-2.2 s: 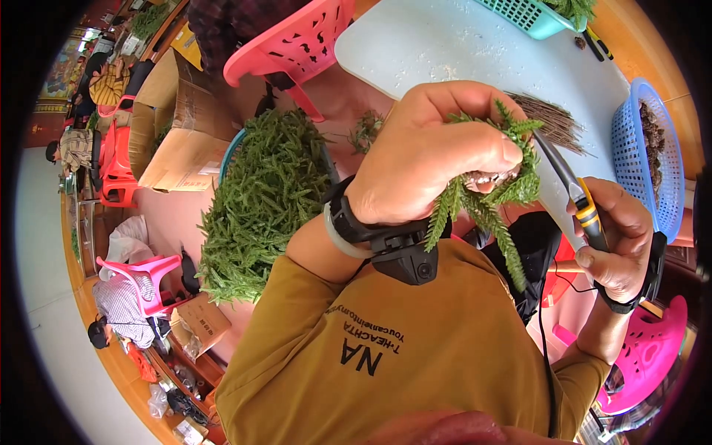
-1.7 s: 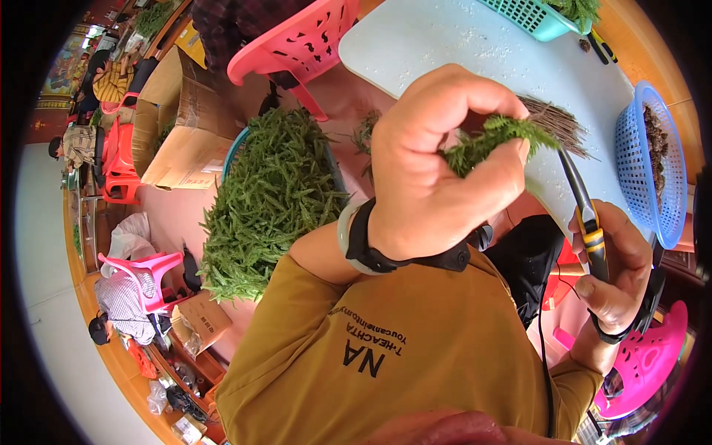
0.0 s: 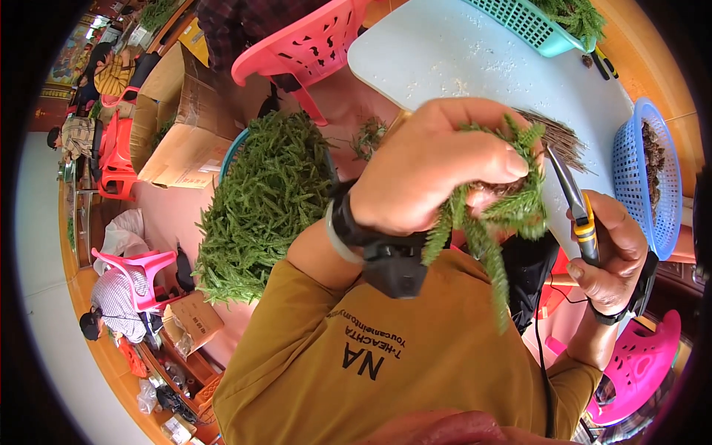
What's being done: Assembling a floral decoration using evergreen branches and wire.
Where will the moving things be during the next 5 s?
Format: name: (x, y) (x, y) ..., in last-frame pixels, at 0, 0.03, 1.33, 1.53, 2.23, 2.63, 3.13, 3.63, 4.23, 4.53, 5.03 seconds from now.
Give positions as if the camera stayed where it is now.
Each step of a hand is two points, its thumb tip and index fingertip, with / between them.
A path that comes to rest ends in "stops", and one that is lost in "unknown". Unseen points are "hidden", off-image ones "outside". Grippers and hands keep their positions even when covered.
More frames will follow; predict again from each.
evergreen decoration with pine cone: (495, 195) (492, 200) (509, 173) (512, 169) (504, 228) (522, 188) (489, 152) (504, 180) (507, 177) (506, 178) (494, 159)
left hand: (511, 165)/(521, 146) (510, 165)/(527, 163) (514, 167)/(529, 146) (509, 174)/(530, 145) (521, 185)/(543, 170) (543, 181)/(538, 174) (520, 150)/(523, 139) (515, 173)/(521, 152) (513, 171)/(524, 143) (514, 167)/(521, 143) (528, 161)/(526, 139)
right hand: (573, 277)/(585, 198) (574, 278)/(586, 198) (576, 289)/(580, 205) (572, 288)/(581, 207) (581, 280)/(583, 204) (586, 266)/(587, 204) (575, 273)/(579, 193) (572, 286)/(572, 203) (574, 289)/(572, 202) (572, 292)/(568, 204) (569, 276)/(575, 197)

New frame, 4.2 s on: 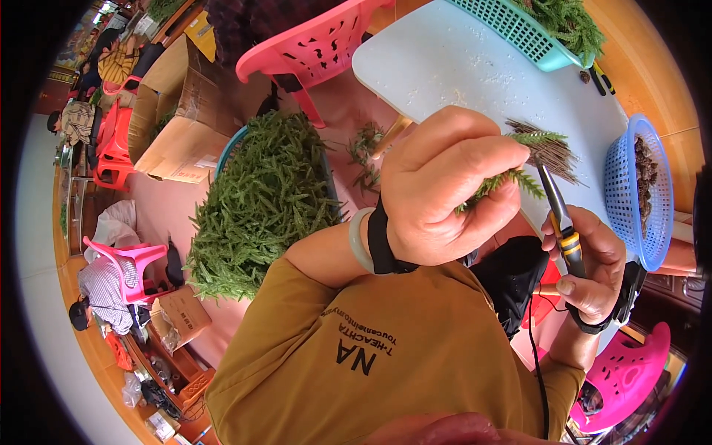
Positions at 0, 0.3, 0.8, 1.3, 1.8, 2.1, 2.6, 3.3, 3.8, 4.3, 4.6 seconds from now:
evergreen decoration with pine cone: (498, 181) (497, 182) (487, 165) (495, 192) (483, 179) (493, 189) (491, 200) (489, 201) (515, 165) (492, 134) (486, 175)
yellow and black needle-nose pliers: (564, 227) (562, 227) (565, 217) (570, 218) (585, 227) (591, 218) (593, 216) (594, 205) (578, 231) (567, 228) (567, 224)
left hand: (504, 177)/(515, 150) (505, 173)/(513, 150) (519, 168)/(518, 147) (517, 177)/(523, 165) (507, 179)/(513, 157) (512, 171)/(514, 162) (513, 165)/(518, 156) (514, 148)/(513, 146) (501, 160)/(504, 143) (496, 169)/(510, 156) (508, 174)/(514, 157)
right hand: (561, 292)/(561, 209) (559, 294)/(557, 211) (556, 280)/(564, 205) (563, 277)/(567, 200) (560, 267)/(594, 209) (597, 231)/(627, 207) (604, 227)/(633, 213) (608, 211)/(634, 203) (563, 305)/(582, 215) (554, 306)/(567, 218) (556, 285)/(571, 205)

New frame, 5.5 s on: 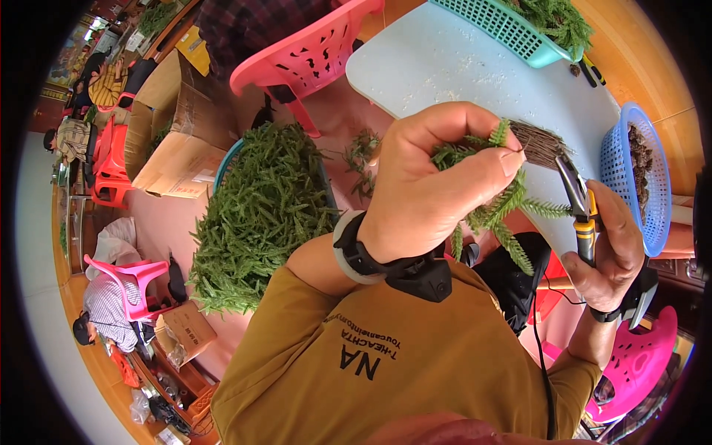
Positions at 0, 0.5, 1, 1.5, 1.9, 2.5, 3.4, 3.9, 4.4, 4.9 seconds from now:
evergreen decoration with pine cone: (492, 191) (486, 199) (488, 203) (490, 205) (485, 203) (492, 187) (494, 203) (498, 205) (496, 203) (495, 197)
yellow and black needle-nose pliers: (583, 211) (597, 195) (594, 196) (596, 201) (592, 199) (576, 198) (574, 206) (573, 207) (569, 207) (560, 201)
left hand: (508, 163)/(511, 150) (498, 151)/(503, 142) (503, 150)/(507, 147) (509, 165)/(507, 151) (507, 164)/(505, 150) (509, 160)/(516, 131) (507, 168)/(511, 150) (521, 178)/(519, 158) (523, 171)/(515, 158) (512, 148)/(512, 137)
right hand: (568, 262)/(590, 193) (611, 203)/(630, 181) (615, 199)/(628, 185) (606, 202)/(631, 191) (608, 202)/(627, 190) (575, 235)/(598, 180) (566, 248)/(591, 180) (566, 246)/(592, 180) (562, 252)/(583, 182) (555, 237)/(562, 181)

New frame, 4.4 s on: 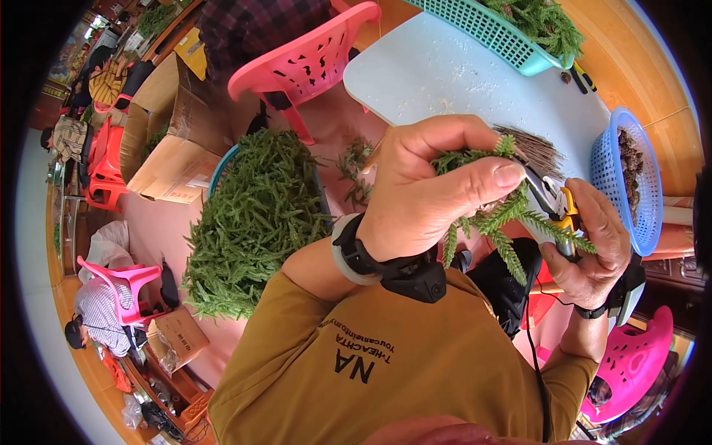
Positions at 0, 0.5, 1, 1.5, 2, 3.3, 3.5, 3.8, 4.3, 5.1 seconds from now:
evergreen decoration with pine cone: (489, 202) (488, 197) (496, 209) (494, 218) (493, 218) (482, 128) (485, 135) (453, 65) hidden hidden
left hand: (514, 171)/(507, 160) (504, 150)/(504, 141) (514, 160)/(517, 150) (516, 164)/(520, 158) (510, 157)/(516, 158) (452, 106)/(469, 88) (461, 114)/(476, 98) (440, 50)/(438, 34) outside outside
right hand: (554, 252)/(572, 183) (546, 238)/(552, 184) (548, 224)/(559, 187) (550, 229)/(558, 193) (550, 227)/(557, 200) (544, 232)/(560, 202) (559, 228)/(577, 200) (558, 232)/(577, 203) stops

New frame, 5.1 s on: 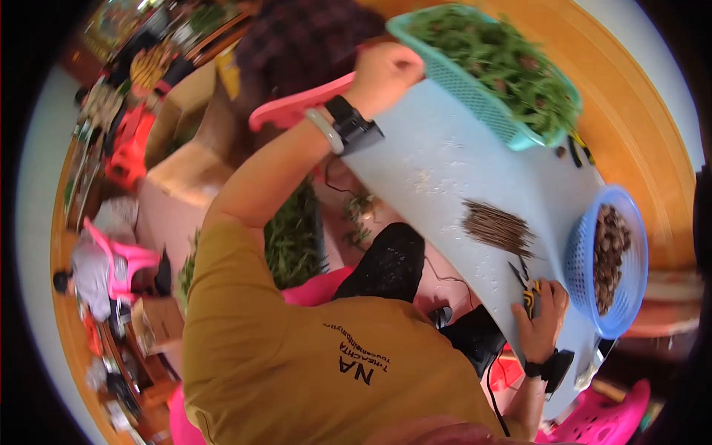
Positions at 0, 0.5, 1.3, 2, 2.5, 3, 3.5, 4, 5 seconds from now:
left hand: (417, 68)/(419, 66) (406, 224)/(401, 223) (321, 224)/(323, 222) (330, 232)/(332, 231) (320, 229)/(320, 226) (302, 249)/(297, 227) (281, 240)/(263, 212) (279, 263)/(269, 225) (258, 254)/(255, 230)
right hand: (521, 309)/(545, 283) (453, 321)/(462, 296) (224, 401)/(214, 381) (234, 422)/(215, 406) (238, 412)/(212, 384) (238, 410)/(212, 381) (274, 372)/(244, 286) (341, 341)/(318, 259) (325, 297)/(322, 279)

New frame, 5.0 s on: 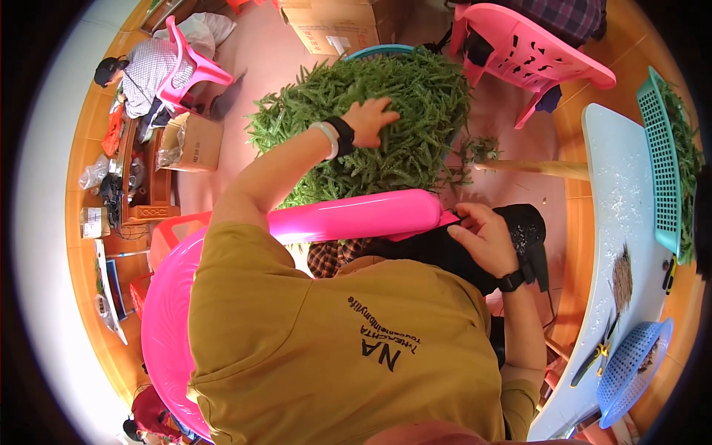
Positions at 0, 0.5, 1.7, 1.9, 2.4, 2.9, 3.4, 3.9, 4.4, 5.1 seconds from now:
handful of evergreen branches: hidden hidden (546, 30) (689, 160) (660, 221) (656, 215) (672, 234) (677, 226) stops
single evergreen sprig: hidden hidden hidden hidden hidden hidden hidden (635, 226) (663, 227) (643, 323)
left hand: (379, 131)/(393, 106) (367, 133)/(393, 115) (524, 7)/outside unknown
right hand: (455, 229)/(460, 207) (441, 251)/(448, 230) (443, 255)/(452, 238) (454, 266)/(463, 250) (475, 279)/(480, 271) (478, 270)/(479, 267) (484, 271)/(483, 269) (484, 271)/(484, 270) (485, 271)/(485, 270) (594, 331)/(603, 316)

